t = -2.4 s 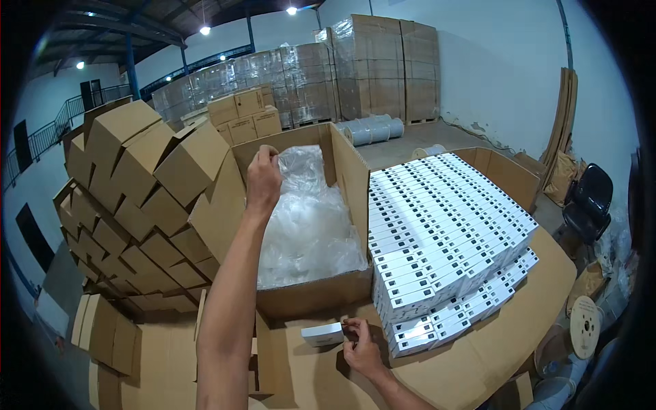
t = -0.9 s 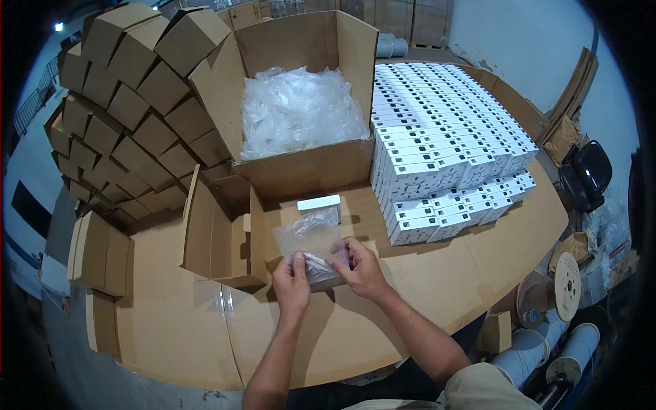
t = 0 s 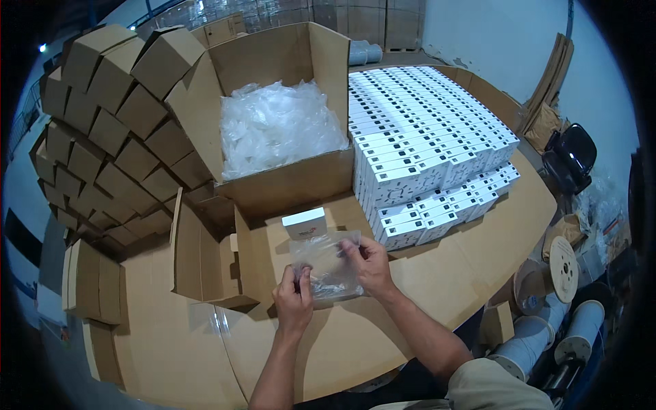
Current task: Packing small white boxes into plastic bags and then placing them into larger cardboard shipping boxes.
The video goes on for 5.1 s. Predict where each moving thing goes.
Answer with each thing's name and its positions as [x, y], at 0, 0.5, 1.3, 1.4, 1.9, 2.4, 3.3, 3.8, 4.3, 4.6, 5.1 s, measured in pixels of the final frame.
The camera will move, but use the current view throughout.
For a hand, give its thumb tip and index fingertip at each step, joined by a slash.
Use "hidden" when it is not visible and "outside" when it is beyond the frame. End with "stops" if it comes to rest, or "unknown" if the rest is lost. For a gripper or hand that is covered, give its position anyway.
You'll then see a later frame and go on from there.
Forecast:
clear plastic bag: [326, 266] [321, 282] [323, 267] [321, 271] [322, 280] [323, 279] [319, 280] [318, 281] [316, 275] [318, 277] [319, 271]
left hand: [305, 270]/[307, 273] [284, 258]/[290, 259] [287, 267]/[284, 261] [287, 263]/[289, 260] [286, 263]/[296, 266] [311, 267]/[298, 258] [313, 270]/[292, 259] [319, 271]/[296, 259] [326, 282]/[309, 266] stops
right hand: [339, 247]/[336, 247] [340, 246]/[338, 248] [351, 241]/[349, 249] [349, 243]/[348, 251] [340, 243]/[332, 249] [344, 241]/[337, 243] [334, 256]/[335, 250] [321, 263]/[319, 253] [322, 277]/[312, 267] [320, 277]/[305, 261] [339, 225]/[328, 222]

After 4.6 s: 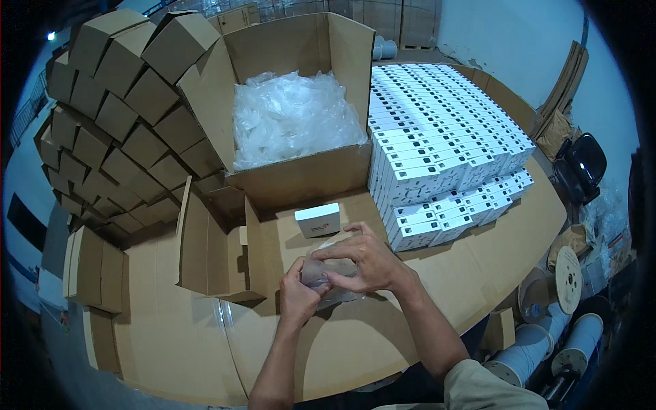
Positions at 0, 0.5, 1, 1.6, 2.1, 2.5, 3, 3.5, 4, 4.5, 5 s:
small white box with logo: [318, 220] [318, 220] [319, 221] [326, 199] [324, 209] [324, 227] [323, 248] [312, 237] [319, 254] [325, 264] [321, 255]
clear plastic bag: [328, 275] [329, 268] [324, 270] [324, 270] [323, 271] [322, 271] [325, 272] [318, 261] [319, 258] [325, 261] [320, 251]
left hand: [333, 281]/[318, 262] [337, 282]/[320, 263] [331, 282]/[315, 269] [333, 283]/[317, 264] [332, 281]/[316, 262] [330, 281]/[314, 264] [331, 280]/[314, 261] [310, 256]/[305, 253] [310, 252]/[306, 250] [295, 250]/[304, 247] [309, 251]/[305, 240]
right hand: [331, 275]/[316, 258] [353, 222]/[342, 218] [339, 226]/[333, 209] [351, 214]/[361, 204] [351, 220]/[361, 214] [352, 223]/[359, 217] [343, 230]/[346, 223] [328, 249]/[328, 239] [332, 240]/[327, 234] [337, 231]/[327, 234] [331, 254]/[326, 231]

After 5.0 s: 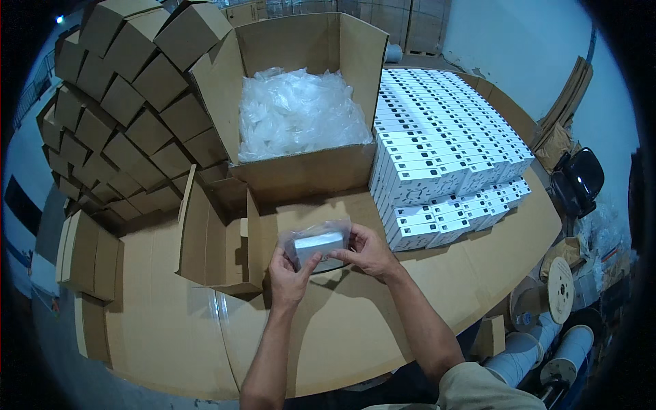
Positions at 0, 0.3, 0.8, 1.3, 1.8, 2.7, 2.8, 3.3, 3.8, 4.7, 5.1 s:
small white box with logo: [320, 251] [324, 259] [326, 261] [325, 261] [330, 258] [324, 259] [323, 259] [315, 225] [234, 186] [229, 199] [231, 201]
clear plastic bag: [319, 247] [323, 257] [324, 257] [323, 258] [329, 258] [323, 259] [322, 259] [310, 224] [230, 186] [228, 198] [231, 199]
left hand: [309, 246]/[305, 235] [311, 252]/[309, 248] [306, 249]/[300, 252] [307, 249]/[297, 248] [313, 258]/[314, 247] [324, 259]/[315, 246] [324, 259]/[315, 246] [326, 295]/[300, 263] [331, 327]/[310, 300] stops
right hand: [330, 250]/[326, 227] [337, 252]/[333, 246] [336, 243]/[345, 242] [338, 259]/[331, 249] [338, 260]/[331, 247] [339, 257]/[336, 243] [337, 256]/[334, 242] [333, 228]/[332, 214] [258, 188]/[257, 175] [251, 191]/[244, 185] [270, 212]/[246, 189]

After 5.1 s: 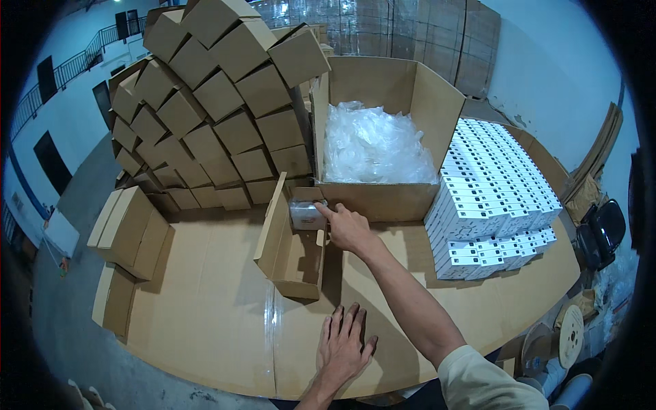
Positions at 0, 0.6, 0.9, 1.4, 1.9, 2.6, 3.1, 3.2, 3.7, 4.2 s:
small white box with logo: hidden hidden hidden [522, 256] [516, 272] [497, 287] [417, 274] [402, 265] [382, 240] [383, 248]
left hand: [375, 339]/[361, 311] [380, 310]/[371, 285] [367, 276]/[364, 254] [365, 271]/[361, 250] [364, 270]/[361, 250] [374, 272]/[375, 258] [383, 265]/[388, 266] [373, 256]/[384, 259] [365, 252]/[361, 239] [362, 262]/[359, 247]
right hand: [339, 230]/[320, 205] [381, 244]/[366, 225] [474, 245]/[471, 223] [523, 270]/[527, 251] [522, 284]/[525, 268] [503, 292]/[505, 280] [425, 280]/[424, 266] [413, 270]/[411, 256] [395, 254]/[393, 246] [395, 259]/[403, 239]

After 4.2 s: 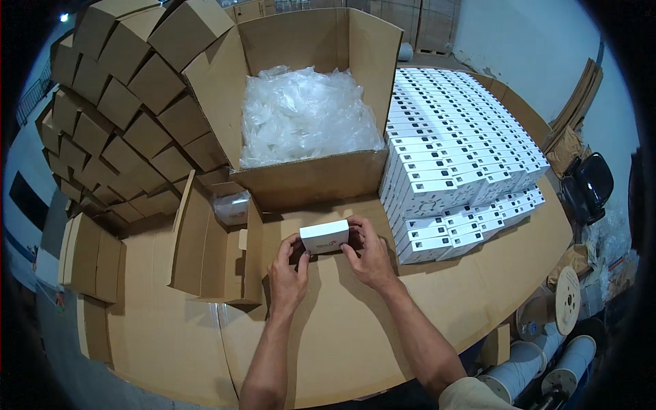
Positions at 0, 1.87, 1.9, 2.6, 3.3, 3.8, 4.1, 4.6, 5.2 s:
clear plastic bag: hidden [296, 91] [294, 93] [339, 268] [334, 274] [332, 276] [336, 297] [340, 278] [334, 276]
left hand: [306, 254]/[299, 236] [263, 86]/[264, 86] [256, 88]/[256, 88] [314, 260]/[313, 259] [299, 255]/[301, 257] [299, 257]/[301, 259] [321, 269]/[319, 269] [323, 262]/[322, 260] [298, 255]/[303, 257]
right hand: [345, 245]/[351, 220] [357, 243]/[357, 219] [357, 243]/[356, 219] [351, 261]/[351, 252] [354, 255]/[357, 255] [355, 252]/[358, 255] [355, 259]/[358, 252] [364, 249]/[363, 250] [370, 245]/[365, 257]

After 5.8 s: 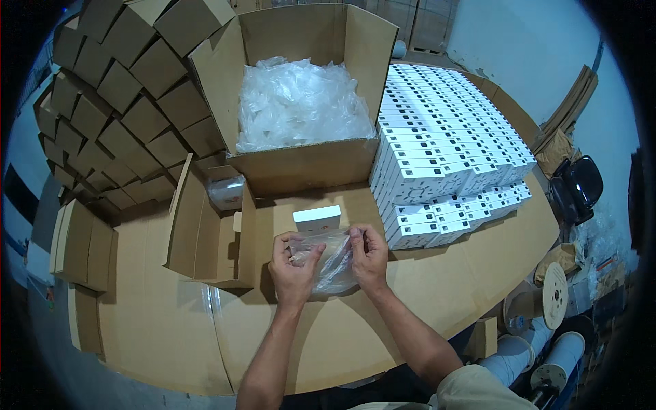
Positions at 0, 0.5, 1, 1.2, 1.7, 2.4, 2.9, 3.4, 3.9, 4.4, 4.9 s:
small white box with logo: [318, 220] [318, 220] [318, 220] [318, 220] [318, 220] [318, 220] [318, 220] [318, 220] [318, 221] [336, 193] [324, 216]
left hand: [312, 241]/[301, 240] [297, 239]/[300, 238] [305, 241]/[306, 240] [306, 241]/[306, 240] [304, 241]/[305, 241] [324, 250]/[303, 240] [331, 273]/[317, 248] [326, 271]/[314, 247] [320, 267]/[305, 246] stops
right hand: [352, 230]/[348, 232] [354, 228]/[356, 220] [340, 242]/[341, 232] [339, 242]/[341, 235] [339, 242]/[341, 231] [342, 248]/[343, 241] [333, 251]/[331, 243] [362, 213]/[352, 202] [335, 229]/[336, 208] [353, 214]/[369, 208] [349, 217]/[357, 211]

